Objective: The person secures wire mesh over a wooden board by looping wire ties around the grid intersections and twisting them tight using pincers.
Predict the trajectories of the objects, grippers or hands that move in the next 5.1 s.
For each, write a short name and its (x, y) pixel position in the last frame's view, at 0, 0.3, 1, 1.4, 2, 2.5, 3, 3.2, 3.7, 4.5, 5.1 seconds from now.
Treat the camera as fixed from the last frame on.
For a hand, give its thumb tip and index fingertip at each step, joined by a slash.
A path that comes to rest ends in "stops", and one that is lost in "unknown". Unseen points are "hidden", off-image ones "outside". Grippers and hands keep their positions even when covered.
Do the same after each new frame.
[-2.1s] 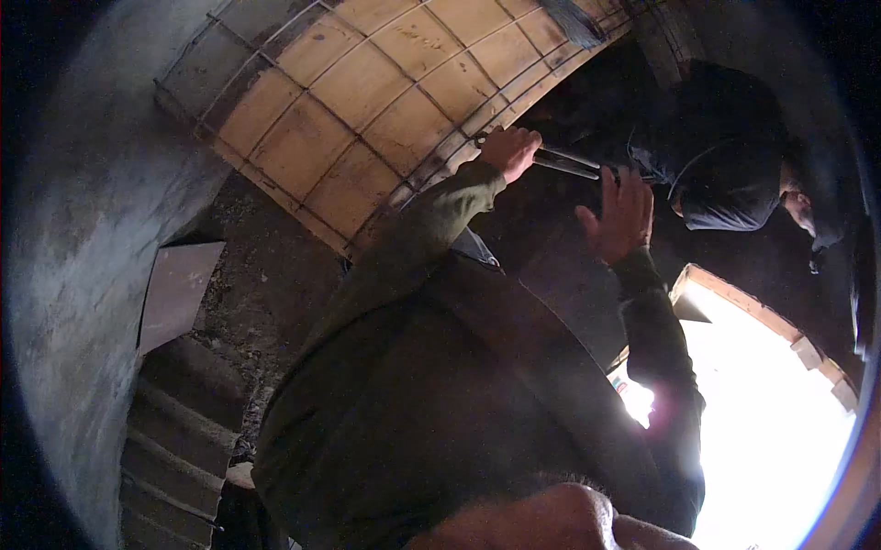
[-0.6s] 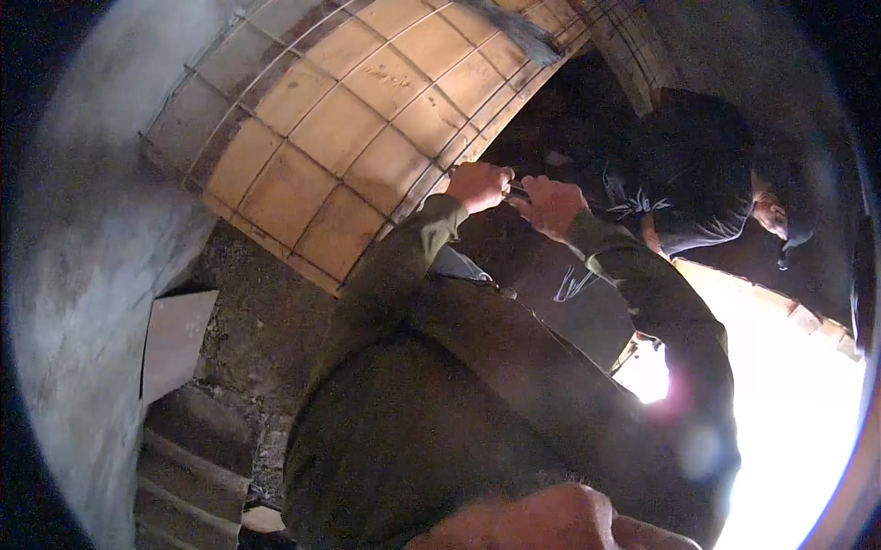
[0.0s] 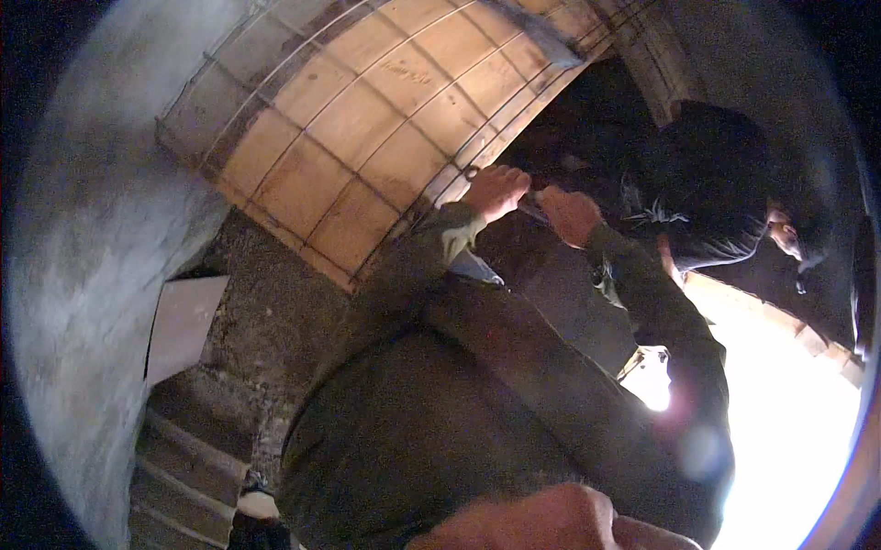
long-handled metal pincers: (520, 198) (523, 190) (517, 200) (518, 211) (539, 227) (484, 195) (455, 163) (438, 194) (258, 212) (343, 169) (304, 152)
left hand: (519, 191)/(524, 183) (517, 193)/(518, 185) (522, 202)/(515, 195) (524, 209)/(517, 195) (538, 237)/(541, 218) (491, 204)/(493, 185) (520, 179)/(513, 173) (501, 211)/(493, 210) (370, 177)/(358, 184) (397, 168)/(399, 175) (323, 160)/(298, 154)
right hand: (535, 221)/(536, 215) (546, 207)/(550, 183) (544, 217)/(563, 225) (555, 213)/(551, 244) (593, 224)/(567, 235) (583, 220)/(562, 220) (553, 190)/(539, 211) (577, 196)/(570, 174) (611, 168)/(605, 162) (475, 193)/(468, 185) (480, 164)/(473, 168)

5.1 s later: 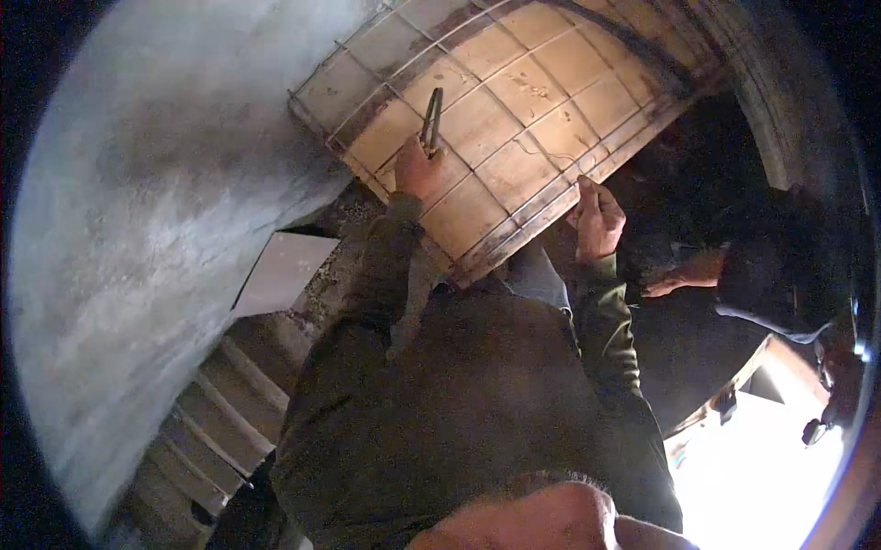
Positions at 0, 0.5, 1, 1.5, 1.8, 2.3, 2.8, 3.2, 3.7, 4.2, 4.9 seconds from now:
long-handled metal pincers: (428, 143) (435, 160) (443, 155) (429, 142) stops
short thin wire tie: (557, 161) (541, 208) (541, 209) (505, 150) (502, 143) (534, 152) (530, 143) (526, 134) (527, 133) stops
left hand: (445, 153)/(422, 144) (498, 199)/(492, 177) (513, 191)/(513, 192) (498, 125)/(503, 132) (504, 124)/(514, 133) (515, 118)/(529, 105) (517, 122)/(522, 117) (525, 111)/(530, 114) (529, 118)/(536, 115) (532, 115)/(537, 114) (529, 124)/(539, 116)
right hand: (584, 181)/(578, 184) (565, 217)/(555, 216) (545, 227)/(547, 214) (507, 176)/(513, 177) (508, 159)/(509, 167) (539, 168)/(540, 180) (533, 160)/(530, 176) (529, 151)/(527, 163) (526, 143)/(527, 161) stops

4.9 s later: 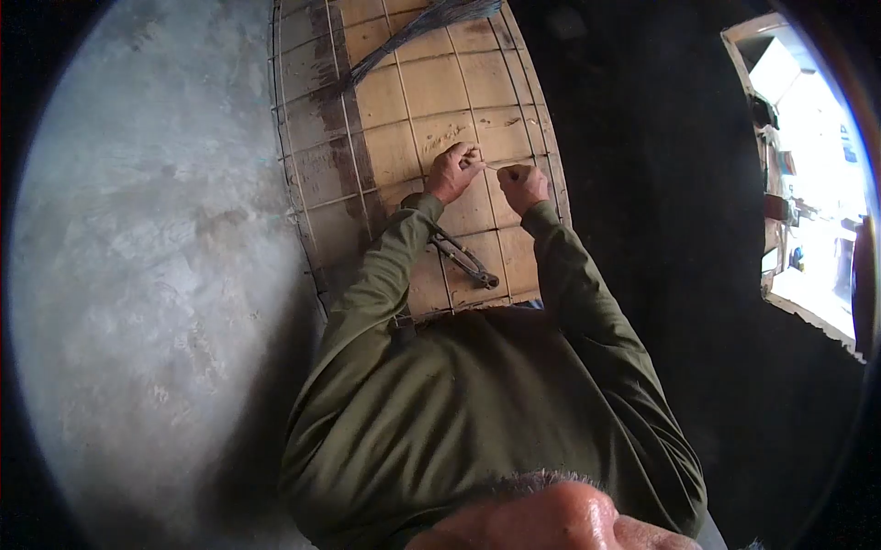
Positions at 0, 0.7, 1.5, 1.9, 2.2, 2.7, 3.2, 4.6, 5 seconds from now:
long-handled metal pincers: (458, 253) (458, 253) (458, 253) (458, 253) (453, 254) (447, 244) (526, 158) (525, 159) (508, 153)
left hand: (482, 165)/(477, 150) (476, 160)/(471, 150) (479, 166)/(464, 138) (478, 164)/(469, 143) (467, 162)/(460, 144) (392, 187)/(384, 175) (508, 191)/(510, 198) (501, 169)/(522, 176) (505, 167)/(518, 162)
right hand: (500, 173)/(507, 178) (496, 174)/(499, 172) (489, 178)/(501, 177) (476, 201)/(484, 186) (442, 270)/(447, 236) (445, 254)/(448, 232) (521, 170)/(527, 166) (544, 168)/(536, 153) (537, 155)/(511, 143)

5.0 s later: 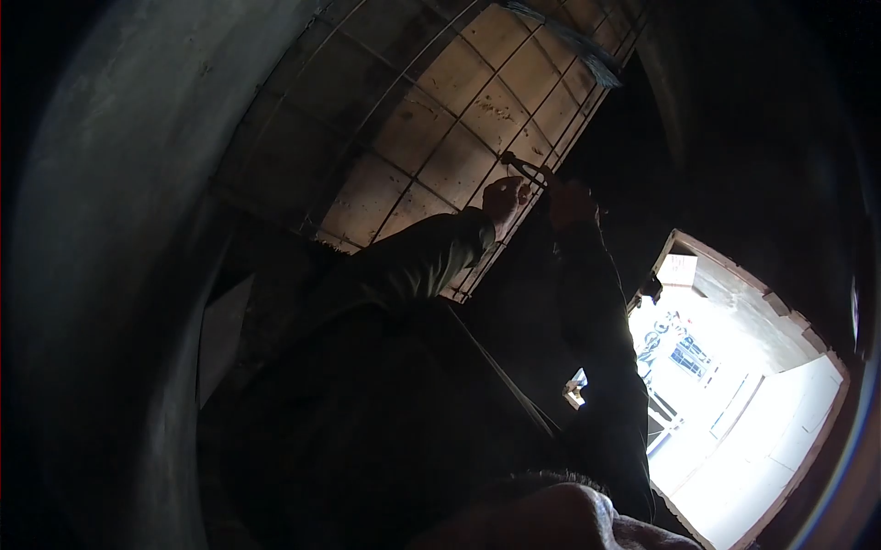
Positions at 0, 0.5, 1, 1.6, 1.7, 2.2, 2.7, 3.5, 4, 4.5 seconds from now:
long-handled metal pincers: (538, 176) (534, 180) (539, 175) (552, 164) (551, 169) (545, 181) (552, 189) (552, 189) (542, 198) (549, 187)
left hand: (517, 178)/(525, 184) (520, 179)/(527, 187) (526, 203)/(532, 166) (549, 172)/(548, 158) (549, 176)/(551, 154) (518, 185)/(532, 155) (552, 191)/(555, 186) (557, 196)/(554, 186) (553, 208)/(556, 197) (552, 197)/(553, 187)
right hand: (556, 199)/(545, 172) (548, 197)/(545, 190) (550, 199)/(559, 194) (567, 176)/(577, 156) (564, 178)/(575, 161) (559, 188)/(569, 194) (579, 204)/(582, 192) (568, 208)/(569, 195) (553, 226)/(548, 211) (571, 209)/(572, 202)

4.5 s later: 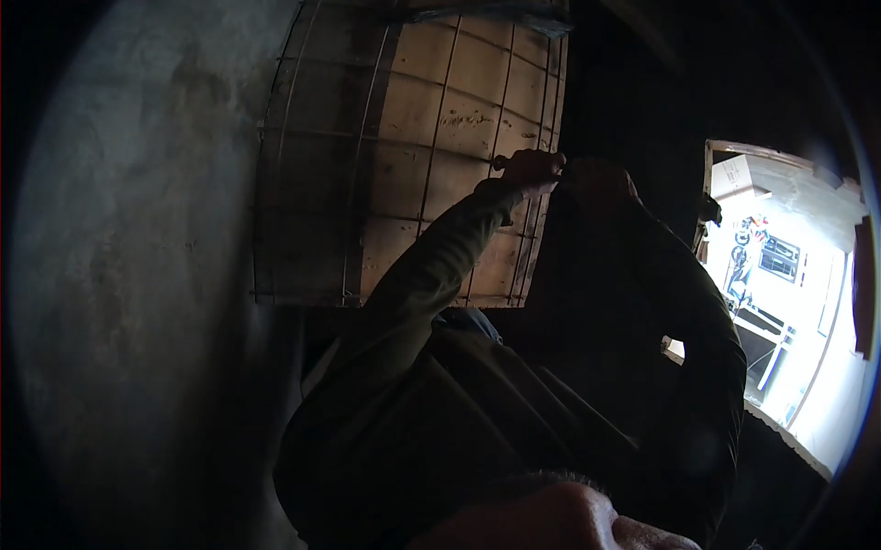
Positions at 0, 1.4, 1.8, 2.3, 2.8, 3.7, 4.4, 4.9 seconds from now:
long-handled metal pincers: (549, 169) (551, 184) (552, 186) (554, 173) (543, 183) (548, 190) (554, 192) (556, 182)
left hand: (557, 177)/(554, 166) (557, 181)/(552, 177) (556, 187)/(557, 178) (554, 180)/(552, 174) (555, 195)/(545, 181) (555, 200)/(548, 191) (557, 196)/(557, 182) (556, 198)/(554, 180)
right hand: (575, 184)/(574, 175) (618, 234)/(610, 232) (620, 226)/(615, 216) (579, 205)/(580, 182) (565, 205)/(554, 193) (569, 199)/(577, 194) (606, 255)/(590, 266) (578, 203)/(590, 182)

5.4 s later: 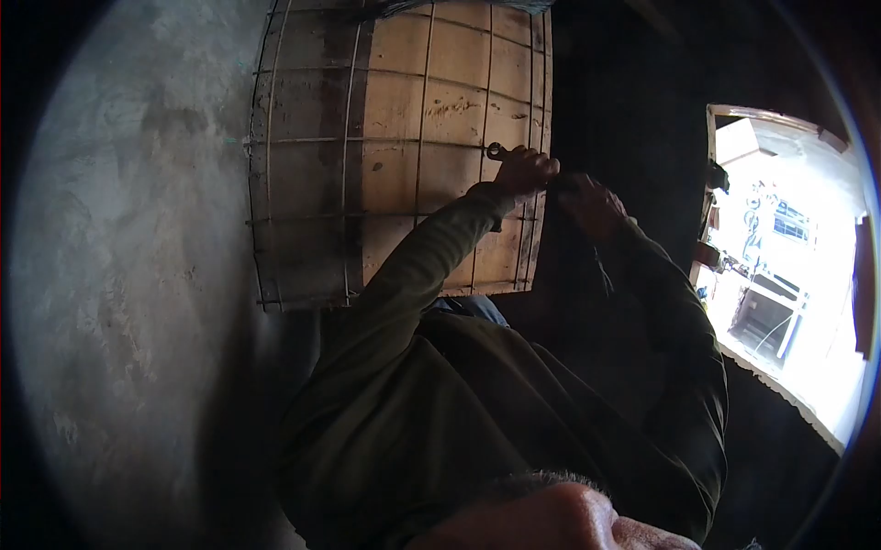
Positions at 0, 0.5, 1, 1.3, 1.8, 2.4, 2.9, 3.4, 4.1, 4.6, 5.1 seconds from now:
long-handled metal pincers: (542, 173) (537, 181) (541, 176) (539, 178) (540, 180) (549, 192) (520, 236) (488, 274) (506, 263) (505, 242) (518, 214)
left hand: (551, 175)/(549, 169) (550, 183)/(545, 175) (547, 191)/(539, 178) (553, 186)/(549, 178) (548, 187)/(551, 171) (542, 206)/(558, 189) (518, 242)/(531, 225) (475, 282)/(487, 275) (462, 275)/(474, 267) (462, 275)/(469, 269) (468, 269)/(474, 261)
right hand: (566, 205)/(563, 190) (558, 205)/(560, 193) (573, 196)/(574, 180) (566, 205)/(563, 211) (561, 210)/(562, 205) (569, 218)/(579, 198) (556, 272)/(563, 241) (523, 289)/(516, 280) (544, 271)/(537, 268) (538, 258)/(536, 248) (550, 218)/(542, 213)

